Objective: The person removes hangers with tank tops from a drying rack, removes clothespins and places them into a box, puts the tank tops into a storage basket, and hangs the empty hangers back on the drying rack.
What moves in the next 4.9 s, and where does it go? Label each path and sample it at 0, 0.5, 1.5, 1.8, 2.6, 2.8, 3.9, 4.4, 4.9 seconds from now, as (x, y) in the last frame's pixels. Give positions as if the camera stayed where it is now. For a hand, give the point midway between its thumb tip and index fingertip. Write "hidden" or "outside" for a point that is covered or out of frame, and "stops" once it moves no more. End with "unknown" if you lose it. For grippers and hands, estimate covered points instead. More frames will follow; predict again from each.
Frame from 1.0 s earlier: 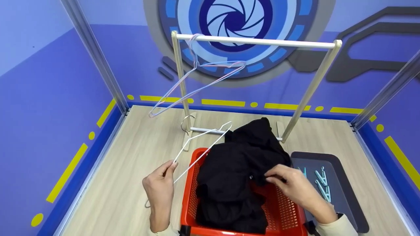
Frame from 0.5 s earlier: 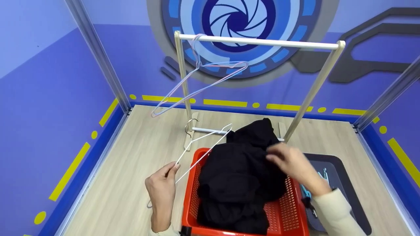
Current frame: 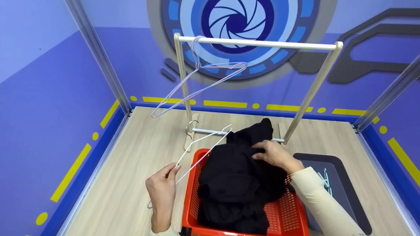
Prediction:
black tank top: (241, 167) (239, 165) (235, 177) (231, 180) (232, 182) (232, 181) (236, 186) (237, 187) (237, 190)
right hand: (255, 153) (260, 141) (238, 203) (244, 174) (242, 153) (245, 147) (254, 202) (250, 172) (251, 157)

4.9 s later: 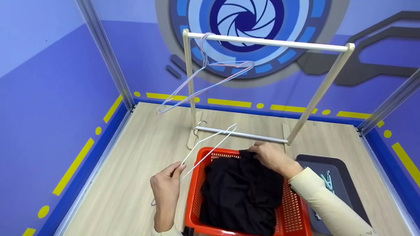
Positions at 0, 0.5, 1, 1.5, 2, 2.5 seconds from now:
white wire hanger: (201, 152) (201, 152) (201, 152) (200, 151) (205, 147) (208, 121)
left hand: (187, 166) (187, 166) (187, 166) (186, 165) (189, 158) (193, 130)
right hand: (254, 156) (264, 178) (269, 170) (296, 170) stops

